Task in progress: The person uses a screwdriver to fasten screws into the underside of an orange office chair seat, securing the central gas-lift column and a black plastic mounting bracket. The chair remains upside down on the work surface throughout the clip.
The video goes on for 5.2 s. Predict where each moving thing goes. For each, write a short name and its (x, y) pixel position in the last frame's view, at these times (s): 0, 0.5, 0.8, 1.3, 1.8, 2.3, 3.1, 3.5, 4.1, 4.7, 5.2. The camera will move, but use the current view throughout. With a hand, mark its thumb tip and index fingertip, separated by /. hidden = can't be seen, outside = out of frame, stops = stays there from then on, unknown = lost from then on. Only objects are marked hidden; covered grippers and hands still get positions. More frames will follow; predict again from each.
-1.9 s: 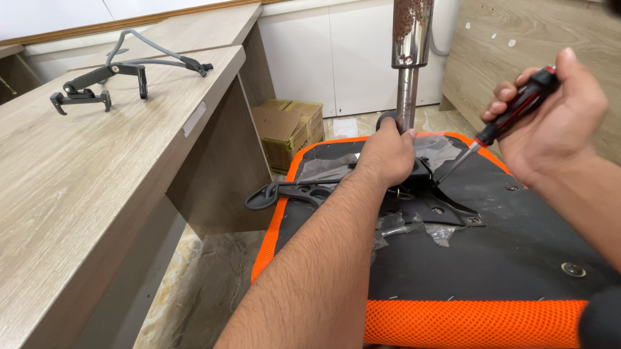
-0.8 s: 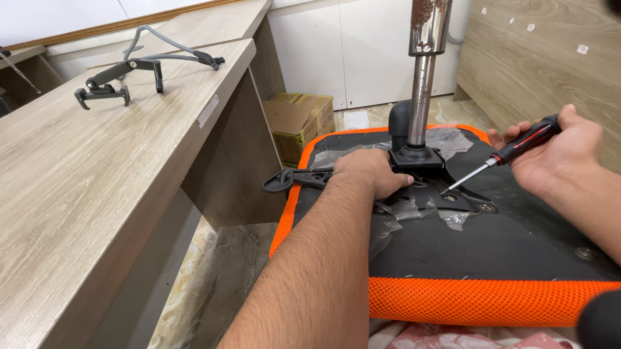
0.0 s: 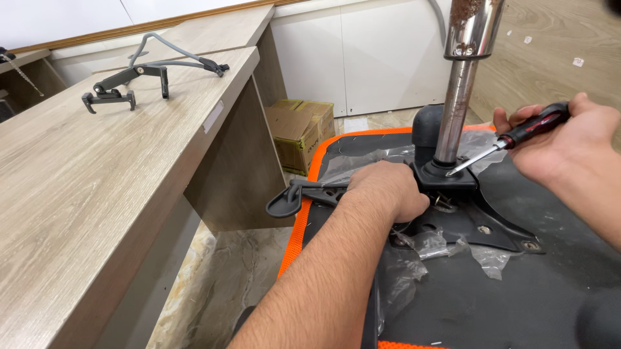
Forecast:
black and red screwdriver: (512, 140) (538, 154) (534, 160) (529, 160) (531, 163) (529, 167) (527, 171) (526, 175) (522, 174) (523, 172) (545, 162)
left hand: (417, 202)/(398, 195) (436, 195)/(427, 166) (446, 197)/(449, 194) (458, 205)/(459, 205) (457, 204)/(456, 202) (451, 208)/(453, 203) (446, 213)/(449, 203) (444, 218)/(444, 205) (471, 212)/(464, 205) (489, 224)/(484, 213) (541, 214)/(532, 209)
right hand: (592, 107)/(550, 112) (606, 116)/(567, 125) (590, 116)/(561, 126) (586, 117)/(554, 128) (577, 123)/(555, 133) (578, 124)/(553, 132) (565, 125)/(536, 133) (555, 124)/(529, 137) (545, 125)/(518, 137) (551, 121)/(526, 134) (594, 113)/(557, 129)

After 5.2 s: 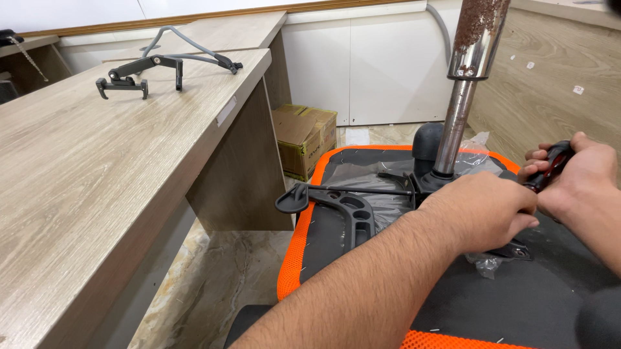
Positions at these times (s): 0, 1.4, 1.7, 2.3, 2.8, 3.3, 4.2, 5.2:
black and red screwdriver: (538, 180) (552, 177) (553, 177) (554, 165) (550, 171) (536, 166) (533, 169) (558, 173)
left hand: (534, 227)/(525, 222) (512, 233)/(508, 227) (522, 239)/(519, 231) (523, 242)/(515, 231) (524, 246)/(517, 230) (511, 240)/(499, 229) (505, 245)/(499, 227) (522, 249)/(507, 224)
right hand: (585, 137)/(550, 150) (598, 146)/(585, 150) (595, 148)/(585, 154) (616, 112)/(587, 119) outside/(577, 127) (578, 106)/(541, 126) (569, 124)/(531, 139) (618, 122)/(571, 138)

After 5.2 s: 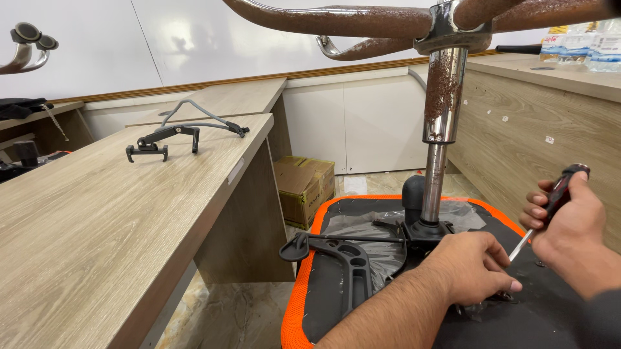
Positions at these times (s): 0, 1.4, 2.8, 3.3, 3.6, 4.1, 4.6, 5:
black and red screwdriver: (541, 217) (541, 212) (505, 214) (502, 214) (501, 211) (514, 215) (512, 216) (510, 218)
left hand: (516, 293)/(500, 268) (526, 301)/(509, 286) (522, 297)/(503, 282) (524, 295)/(506, 279) (520, 295)/(510, 279) (523, 294)/(516, 277) stops
right hand: (584, 172)/(547, 186) (589, 165)/(542, 178) (519, 175)/(486, 175) (499, 182)/(500, 169) (487, 183)/(507, 170) (522, 166)/(506, 168) (513, 171)/(515, 170) (521, 171)/(503, 169)

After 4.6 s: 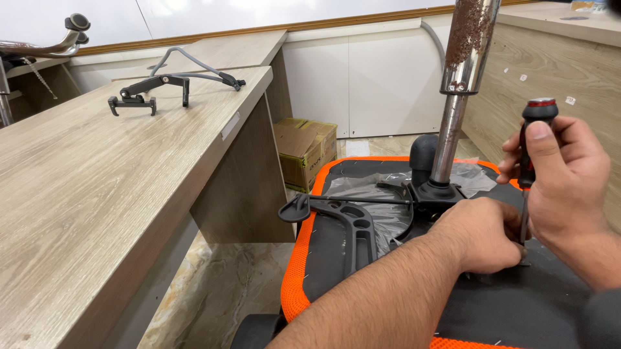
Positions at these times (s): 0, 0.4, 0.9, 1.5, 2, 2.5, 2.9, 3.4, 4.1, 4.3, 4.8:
right hand: (535, 126)/(537, 126) (545, 125)/(523, 125) (550, 123)/(538, 123) (560, 118)/(543, 122) (539, 121)/(534, 126) (526, 128)/(546, 119) (531, 123)/(535, 127) (534, 127)/(527, 127) (523, 133)/(537, 124) (549, 127)/(530, 128) (541, 125)/(534, 124)

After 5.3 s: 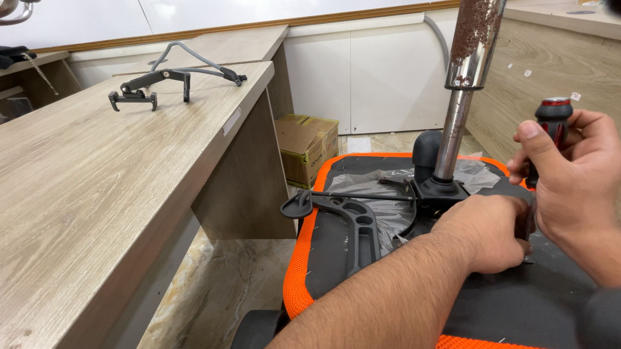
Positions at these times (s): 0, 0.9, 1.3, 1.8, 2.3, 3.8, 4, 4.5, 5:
left hand: (526, 255)/(518, 237) (538, 235)/(525, 222) (539, 237)/(528, 226) (536, 243)/(527, 229) (534, 243)/(527, 227) (528, 263)/(521, 237) stops
right hand: (546, 123)/(545, 121) (549, 120)/(544, 124) (543, 120)/(549, 119) (549, 119)/(540, 120) (549, 121)/(529, 127) (563, 112)/(556, 115) (578, 116)/(556, 118) (569, 116)/(558, 118) (556, 113)/(563, 109)

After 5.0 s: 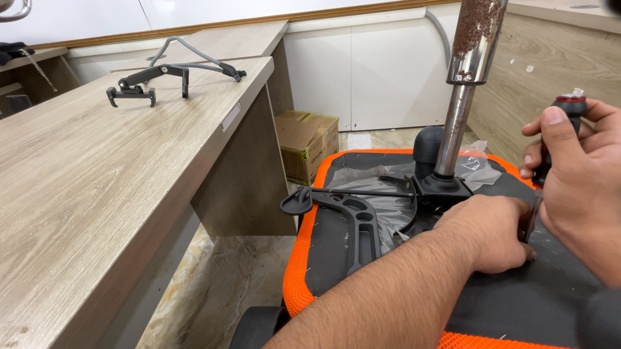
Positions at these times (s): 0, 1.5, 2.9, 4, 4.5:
black and red screwdriver: (541, 174) (510, 180) (532, 173) (528, 176) (532, 179)
left hand: (530, 262)/(519, 237) (526, 256)/(520, 233) (535, 229)/(521, 217) (533, 233)/(517, 225) (526, 253)/(515, 236)
right hand: (558, 108)/(566, 103) (506, 112)/(498, 92) (573, 69)/(508, 98) (522, 139)/(520, 133) (533, 134)/(535, 128)

